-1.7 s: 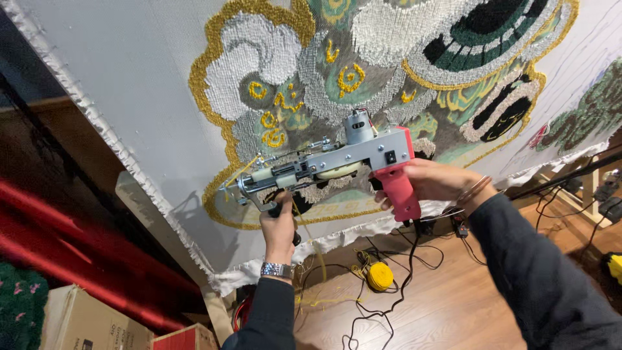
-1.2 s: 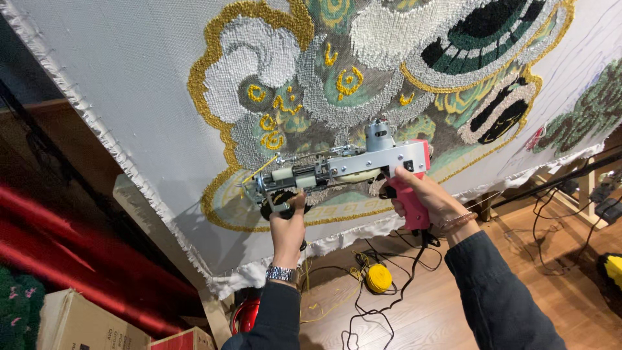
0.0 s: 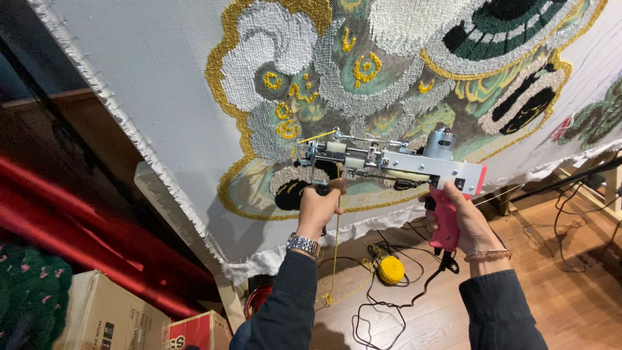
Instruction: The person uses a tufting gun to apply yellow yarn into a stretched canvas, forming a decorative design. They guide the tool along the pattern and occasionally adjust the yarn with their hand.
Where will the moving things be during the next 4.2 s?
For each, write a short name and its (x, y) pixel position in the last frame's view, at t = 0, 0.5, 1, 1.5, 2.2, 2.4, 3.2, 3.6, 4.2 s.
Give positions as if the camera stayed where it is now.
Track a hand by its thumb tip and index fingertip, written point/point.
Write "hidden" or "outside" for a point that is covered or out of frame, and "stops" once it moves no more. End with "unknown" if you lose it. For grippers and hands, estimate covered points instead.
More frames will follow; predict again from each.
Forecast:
pink and silver tufting gun threaded with yellow yarn: (413, 165) (418, 163) (420, 155) (417, 156) (407, 148) (394, 146) (373, 145) (374, 145) (398, 142)
left hand: (337, 187)/(341, 187) (350, 171)/(343, 177) (347, 163)/(342, 167) (346, 162)/(341, 165) (341, 154)/(338, 159) (333, 148)/(333, 154) (322, 137)/(323, 138) (320, 136)/(321, 136) (339, 147)/(339, 139)
right hand: (450, 185)/(431, 190) (435, 194)/(425, 200) (438, 186)/(431, 192) (436, 187)/(430, 194) (420, 180)/(416, 188) (401, 178)/(403, 185) (377, 180)/(382, 188) (377, 180)/(378, 185) (410, 178)/(398, 181)

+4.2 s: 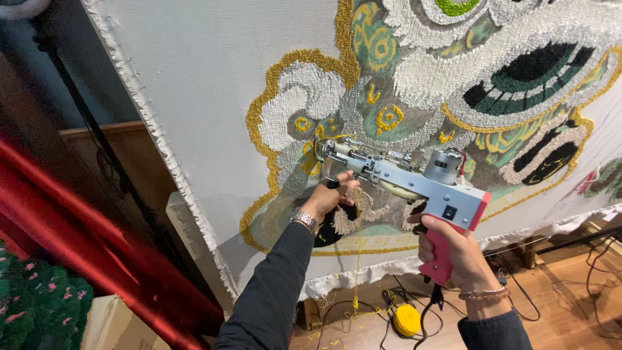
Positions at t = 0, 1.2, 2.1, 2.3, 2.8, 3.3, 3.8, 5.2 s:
pink and silver tufting gun threaded with yellow yarn: (414, 183) (436, 201) (434, 202) (431, 200) (424, 194) (416, 191) (388, 183) (395, 184)
left hand: (353, 184)/(355, 175) (313, 150)/(309, 148) (362, 204)/(353, 183) (363, 197)/(362, 196) (359, 200)/(357, 203) (352, 196)/(349, 201) (336, 179)/(336, 181) (332, 176)/(321, 192)
right hand: (426, 220)/(413, 222) (451, 240)/(432, 239) (450, 243)/(430, 243) (450, 239)/(446, 244) (441, 234)/(421, 237) (428, 227)/(411, 231) (391, 218)/(383, 220) (400, 220)/(387, 228)

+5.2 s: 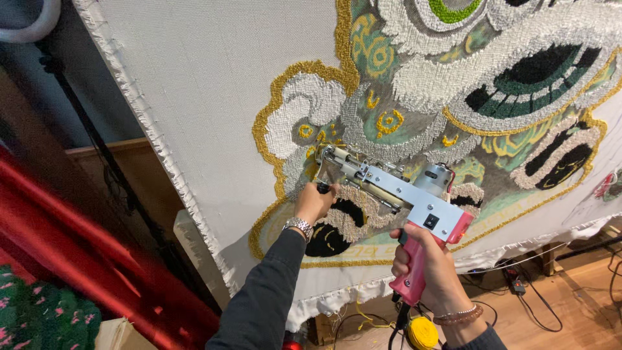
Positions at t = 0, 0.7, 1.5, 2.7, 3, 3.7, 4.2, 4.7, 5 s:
pink and silver tufting gun threaded with yellow yarn: (404, 192) (407, 185) (411, 189) (438, 213) (440, 213) (404, 197) (407, 184) (404, 181) (408, 187)
left hand: (340, 186)/(329, 202) (348, 177)/(345, 185) (358, 183)/(356, 179) (365, 212)/(364, 215) (365, 217)/(365, 220) (355, 197)/(354, 201) (353, 191)/(352, 197) (349, 181)/(346, 190) (348, 183)/(344, 197)
right hand: (410, 229)/(397, 237) (414, 223)/(408, 231) (424, 233)/(417, 228) (456, 257)/(431, 255) (459, 256)/(434, 255) (417, 237)/(408, 233) (419, 224)/(409, 222) (415, 220)/(411, 223) (416, 224)/(410, 228)

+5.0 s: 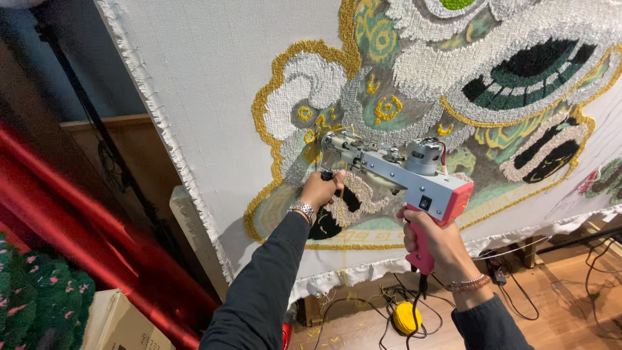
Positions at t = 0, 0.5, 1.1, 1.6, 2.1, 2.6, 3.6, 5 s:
pink and silver tufting gun threaded with yellow yarn: (402, 178) (412, 181) (448, 191) (436, 191) (405, 182) (402, 183) (410, 180) (443, 205)
left hand: (344, 171)/(339, 185) (352, 176)/(350, 174) (377, 191)/(376, 196) (369, 195)/(369, 200) (352, 180)/(353, 183) (342, 178)/(335, 188) (345, 179)/(338, 191) (370, 197)/(375, 201)
right hand: (408, 214)/(402, 218) (421, 220)/(409, 218) (470, 235)/(443, 231) (456, 231)/(430, 230) (414, 220)/(401, 219) (407, 220)/(395, 227) (417, 218)/(400, 226) (462, 248)/(431, 245)

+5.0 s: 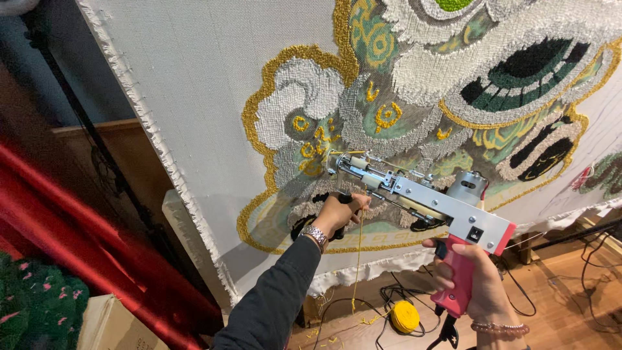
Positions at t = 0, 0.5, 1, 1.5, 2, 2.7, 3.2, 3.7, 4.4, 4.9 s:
pink and silver tufting gun threaded with yellow yarn: (437, 202) (430, 195) (398, 182) (400, 187) (407, 187) (407, 186) (450, 207) (451, 208) (441, 208) (438, 210)
left hand: (365, 197)/(369, 200) (359, 193)/(363, 197) (346, 180)/(345, 182) (341, 181)/(328, 181) (341, 180)/(334, 189) (347, 180)/(342, 185) (379, 193)/(382, 192) (356, 175)/(356, 170) (341, 179)/(339, 178) (325, 160)/(317, 133)
right hand: (457, 245)/(427, 243) (449, 239)/(422, 236) (407, 223)/(388, 222) (409, 227)/(392, 235) (415, 225)/(396, 232) (417, 227)/(398, 232) (472, 258)/(442, 251) (467, 261)/(435, 247) (457, 262)/(427, 250) (455, 264)/(429, 255)

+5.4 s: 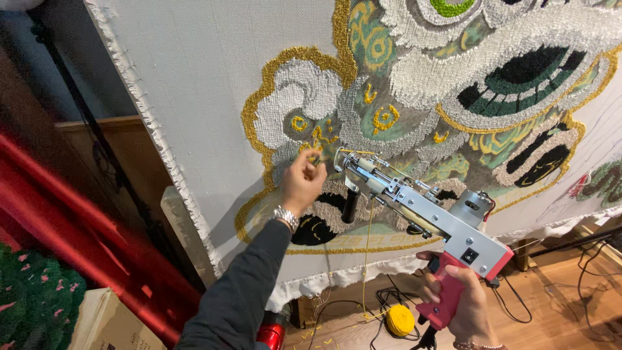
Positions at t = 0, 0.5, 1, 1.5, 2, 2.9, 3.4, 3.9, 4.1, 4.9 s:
pink and silver tufting gun threaded with yellow yarn: (435, 215) (434, 210) (437, 212) (437, 215) (436, 207) (422, 196) (399, 190) (407, 185) (406, 188) (459, 208)
left hand: (326, 165)/(321, 152) (367, 198)/(365, 197) (366, 202)/(368, 204) (367, 207)/(366, 213) (369, 201)/(368, 202) (361, 192)/(359, 192) (340, 179)/(332, 188) (343, 175)/(333, 183) (344, 180)/(340, 185) (384, 195)/(385, 202)
right hand: (451, 268)/(421, 257) (451, 260)/(419, 252) (458, 261)/(424, 254) (459, 264)/(426, 258) (455, 257)/(422, 249) (436, 242)/(407, 236) (407, 233)/(390, 235) (414, 231)/(396, 230) (415, 234)/(397, 234) (485, 260)/(452, 249)

